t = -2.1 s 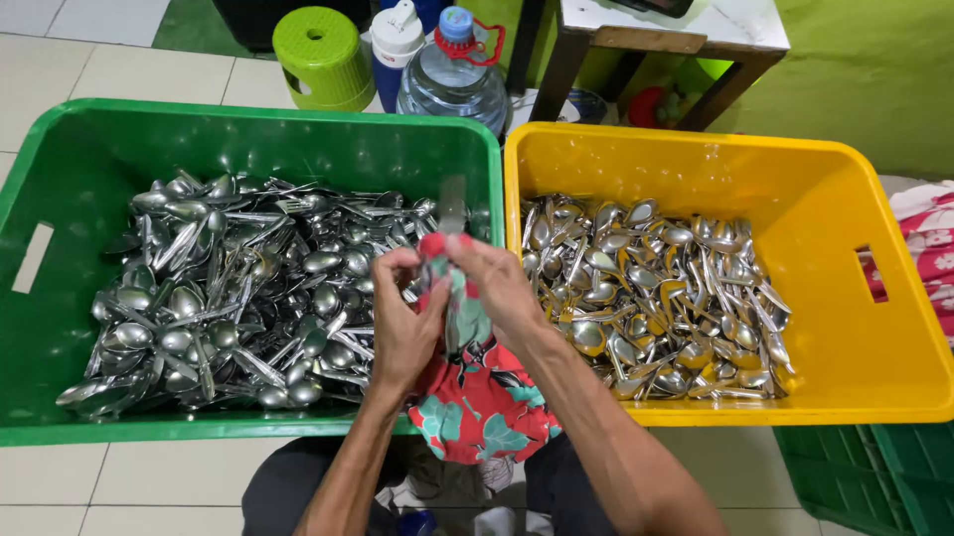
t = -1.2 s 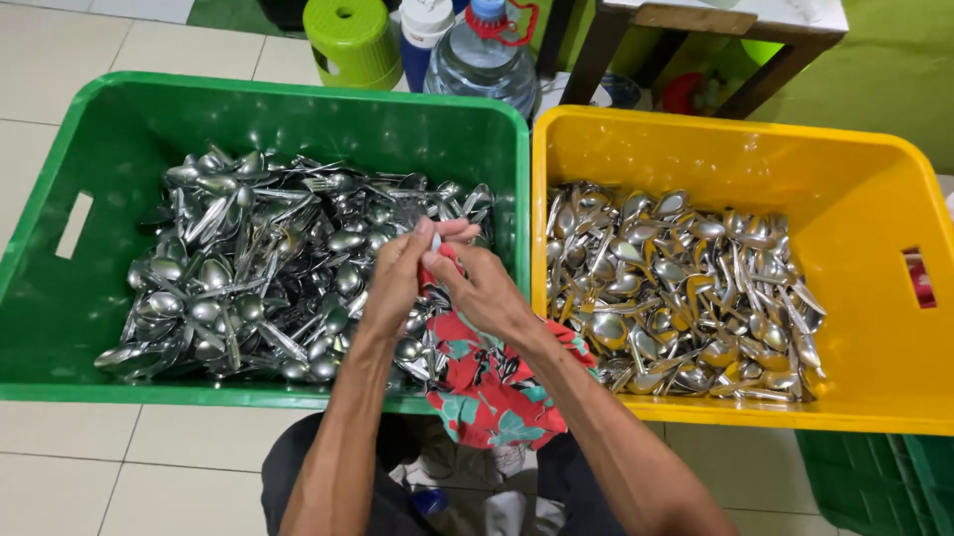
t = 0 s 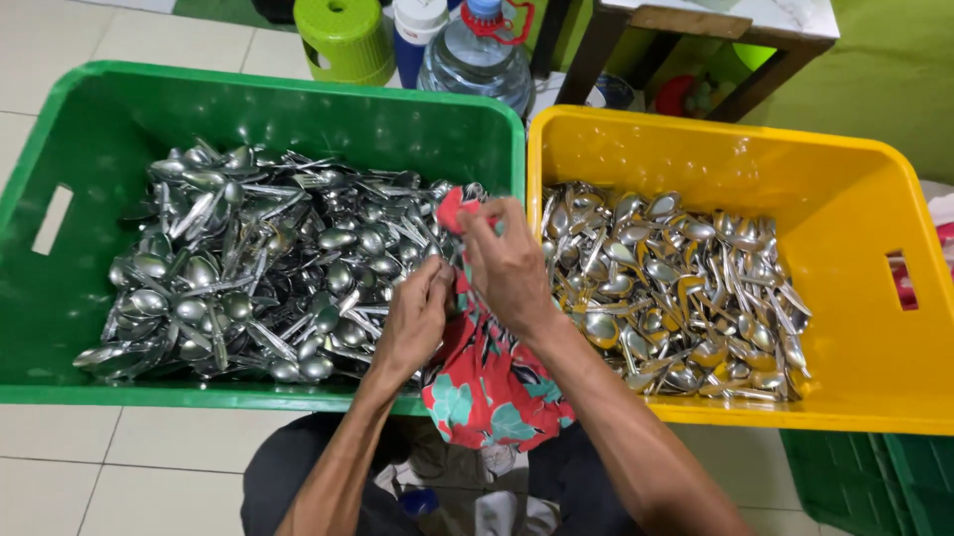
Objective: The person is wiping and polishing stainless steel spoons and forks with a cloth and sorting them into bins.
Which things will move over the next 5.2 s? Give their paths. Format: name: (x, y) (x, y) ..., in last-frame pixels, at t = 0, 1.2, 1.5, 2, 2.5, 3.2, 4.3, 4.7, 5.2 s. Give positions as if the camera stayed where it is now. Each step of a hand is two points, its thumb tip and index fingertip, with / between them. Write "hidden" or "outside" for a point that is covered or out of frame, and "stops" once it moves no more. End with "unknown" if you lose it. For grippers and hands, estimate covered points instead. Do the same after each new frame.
red floral cloth: (489, 372) (501, 372) (500, 380) (485, 376) (512, 363) (518, 364) (475, 348) (505, 337) (501, 329)
steel fork: (447, 253) (460, 231) (430, 318) (322, 271) (482, 301) (690, 341) stops
steel spoon: hidden hidden hidden hidden hidden hidden (285, 235) (321, 233) (391, 253)
left hand: (446, 273)/(458, 292) (455, 279)/(464, 242) (405, 228)/(439, 222) (280, 190)/(316, 187) (404, 189)/(410, 164) (420, 248)/(421, 242) (293, 215)/(293, 215) (311, 219)/(308, 223) (342, 209)/(345, 217)
right hand: (468, 230)/(459, 222) (449, 237)/(462, 235) (405, 286)/(431, 302) (418, 305)/(425, 316) (389, 370)/(394, 359) (399, 372)/(402, 367) (475, 255)/(478, 271) (542, 179)/(541, 244) (557, 170)/(531, 229)

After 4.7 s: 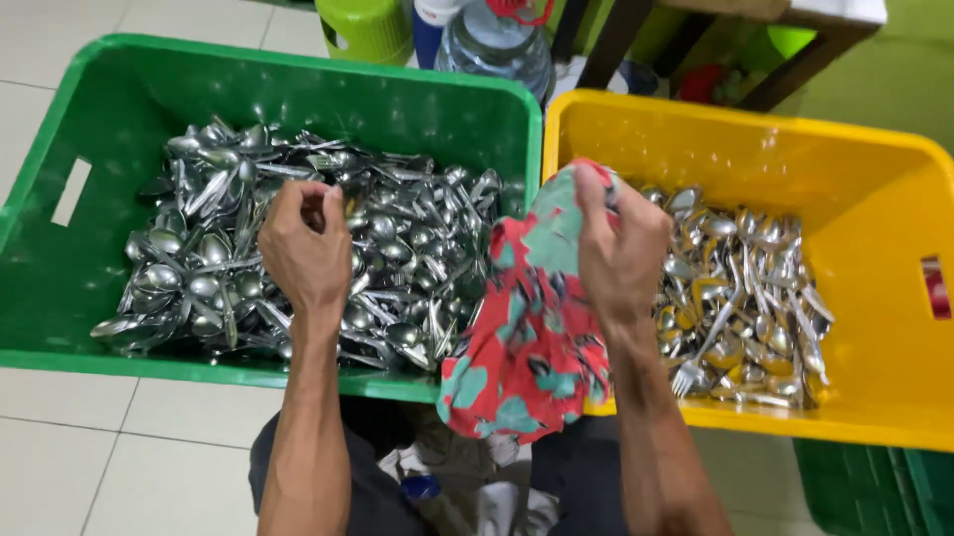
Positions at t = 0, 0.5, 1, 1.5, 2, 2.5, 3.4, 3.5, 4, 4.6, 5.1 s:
red floral cloth: (529, 320) (525, 312) (494, 357) (501, 359) (515, 337) (512, 358) (513, 352) (515, 349) (522, 341) (514, 348) (518, 360)
steel spoon: (343, 208) (413, 231) (435, 222) (424, 228) (515, 147) (440, 201) (472, 241) (468, 238) (469, 242) (462, 249) (450, 231)
left hand: (333, 194)/(330, 197) (365, 183)/(368, 192) (420, 178)/(417, 185) (387, 164)/(388, 175) (506, 275)/(479, 305) (458, 216)/(488, 203) (453, 260)/(464, 283) (445, 258)/(464, 281) (457, 261)/(471, 272) (444, 268)/(459, 274) (434, 271)/(456, 277)
right hand: (577, 157)/(570, 226) (593, 147)/(561, 210) (449, 250)/(456, 275) (465, 269)/(470, 299) (525, 201)/(520, 236) (472, 247)/(473, 271) (495, 204)/(495, 208) (495, 199)/(492, 202) (530, 191)/(519, 179) (488, 204)/(480, 211) (450, 257)/(442, 243)

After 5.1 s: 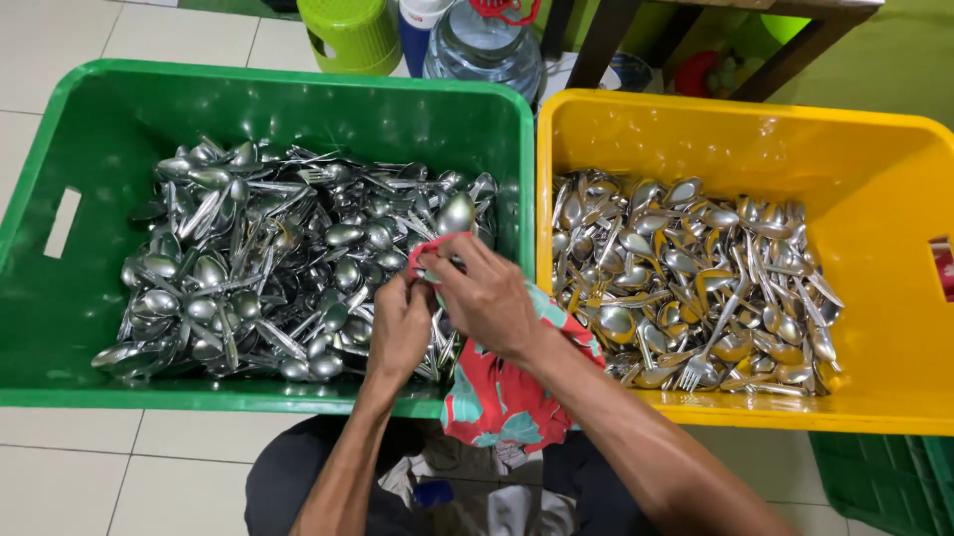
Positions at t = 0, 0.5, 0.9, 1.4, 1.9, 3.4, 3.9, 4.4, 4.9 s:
red floral cloth: (510, 375) (509, 351) (498, 344) (513, 314) (520, 320) (476, 378) (489, 373) (492, 364) (482, 380)
steel spoon: (435, 246) (443, 249) (449, 247) (413, 221) (414, 198) (331, 206) (443, 260) (455, 262) (378, 217)
left hand: (421, 286)/(443, 292) (425, 280)/(432, 265) (432, 278)/(447, 278) (450, 258)/(433, 281) (431, 234)/(436, 246) (336, 216)/(372, 206) (433, 278)/(453, 288) (445, 284)/(456, 277) (385, 221)/(377, 199)
right hand: (436, 273)/(426, 259) (517, 198)/(514, 194) (497, 188)/(498, 189) (547, 210)/(524, 208) (549, 250)/(519, 246) (432, 299)/(431, 314) (460, 230)/(455, 229) (479, 212)/(478, 206) (424, 322)/(424, 299)

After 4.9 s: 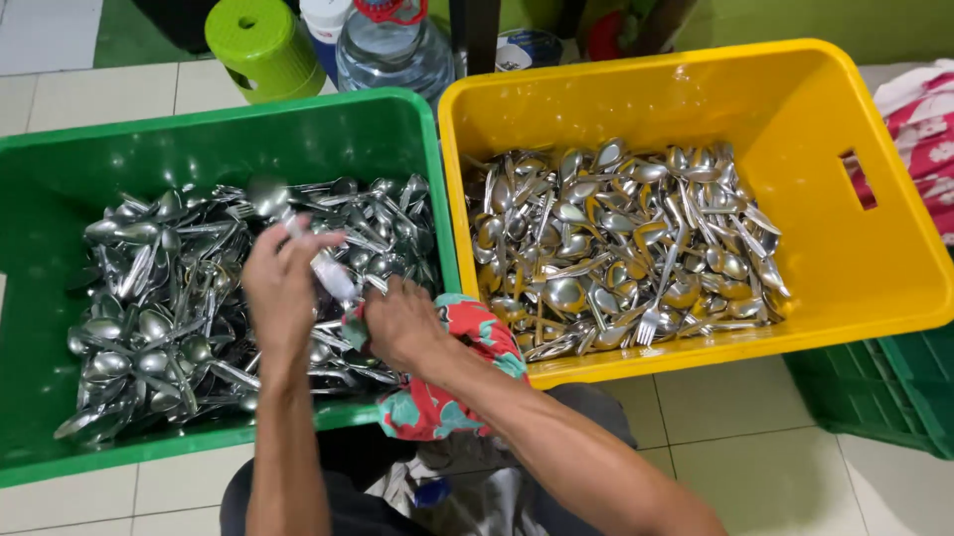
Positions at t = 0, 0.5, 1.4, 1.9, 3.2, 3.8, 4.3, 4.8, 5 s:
red floral cloth: (450, 372) (448, 315) (431, 323) (437, 318) (437, 328) (444, 336) (439, 342) (443, 358) (440, 353)
steel spoon: hidden hidden hidden hidden hidden (337, 254) (356, 230) (362, 234) (369, 240)
left hand: (309, 241)/(300, 221) (444, 335)/(416, 339) (238, 110)/(280, 80) (288, 246)/(299, 241) (271, 246)/(266, 231) (338, 249)/(325, 229) (356, 248)/(373, 249) (356, 255)/(378, 271) (362, 260)/(380, 274)
right hand: (384, 328)/(380, 306) (422, 224)/(440, 252) (668, 233)/(592, 213) (426, 188)/(442, 178) (411, 163)/(391, 175) (414, 208)/(420, 234) (403, 202)/(399, 187) (373, 236)/(362, 215) (401, 209)/(388, 196)

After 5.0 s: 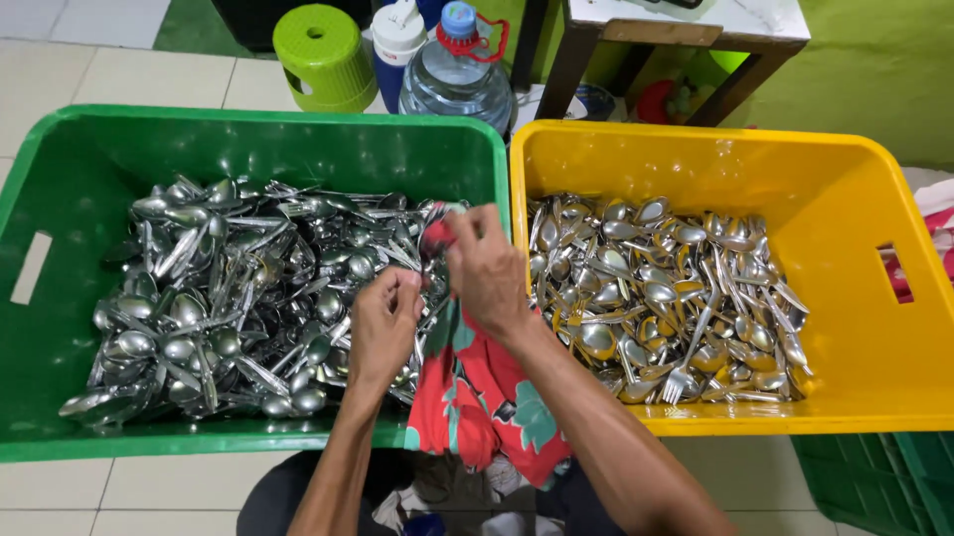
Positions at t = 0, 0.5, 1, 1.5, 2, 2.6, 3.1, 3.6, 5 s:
red floral cloth: (477, 387) (484, 390) (485, 394) (489, 389) (486, 385) (510, 383) (512, 385) (492, 392) (489, 416)
steel spoon: (423, 262) (431, 260) (413, 268) (440, 281) (436, 256) (490, 236) (480, 267) (376, 295) (370, 314)
left hand: (412, 281)/(428, 297) (424, 277)/(444, 281) (407, 290)/(418, 301) (427, 299)/(429, 299) (430, 275)/(440, 269) (476, 305)/(484, 288) (399, 250)/(409, 235) (313, 223)/(362, 211) (294, 232)/(344, 233)
right hand: (459, 236)/(449, 222) (458, 247)/(442, 232) (429, 277)/(404, 262) (467, 242)/(447, 239) (453, 240)/(449, 239) (514, 203)/(499, 222) (478, 240)/(490, 261) (464, 248)/(452, 275) (396, 318)/(402, 320)

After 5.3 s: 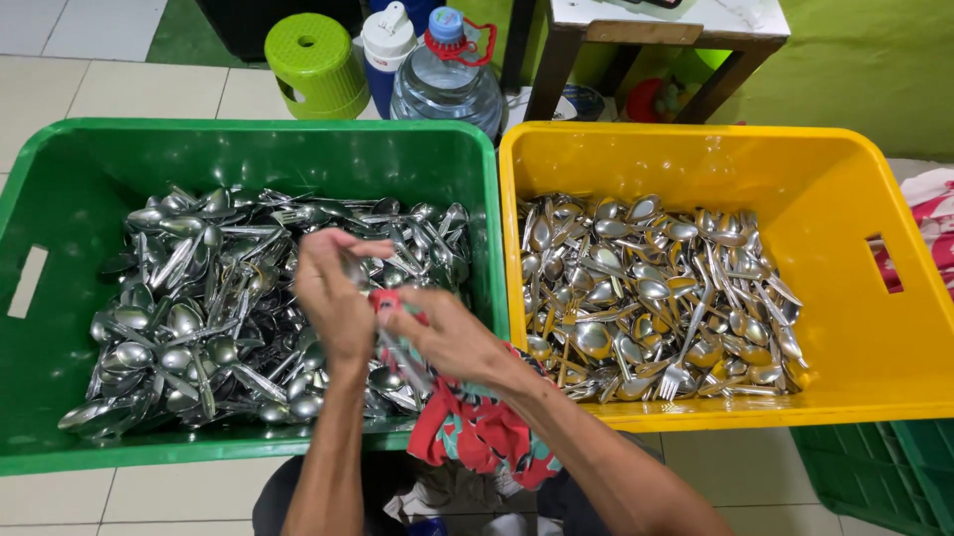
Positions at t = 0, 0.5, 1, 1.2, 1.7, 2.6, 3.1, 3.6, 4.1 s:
red floral cloth: (477, 420) (478, 419) (477, 409) (479, 398) (491, 388) (480, 415) (480, 398) (490, 392) (474, 408)
steel spoon: (380, 317) (353, 270) (349, 247) (439, 256) (459, 252) (426, 328) (328, 308) (332, 287) (316, 285)
left hand: (312, 231)/(357, 240) (317, 235)/(362, 227) (333, 239)/(380, 227) (434, 272)/(460, 270) (450, 274)/(463, 282) (391, 238)/(426, 237) (255, 218)/(314, 204) (283, 243)/(309, 251) (281, 244)/(300, 228)
right hand: (384, 323)/(375, 336) (388, 325)/(394, 329) (419, 262)/(408, 280) (445, 238)/(434, 253) (444, 238)/(470, 214) (401, 299)/(424, 318) (414, 294)/(407, 334) (392, 367)/(361, 335) (375, 324)/(406, 348)

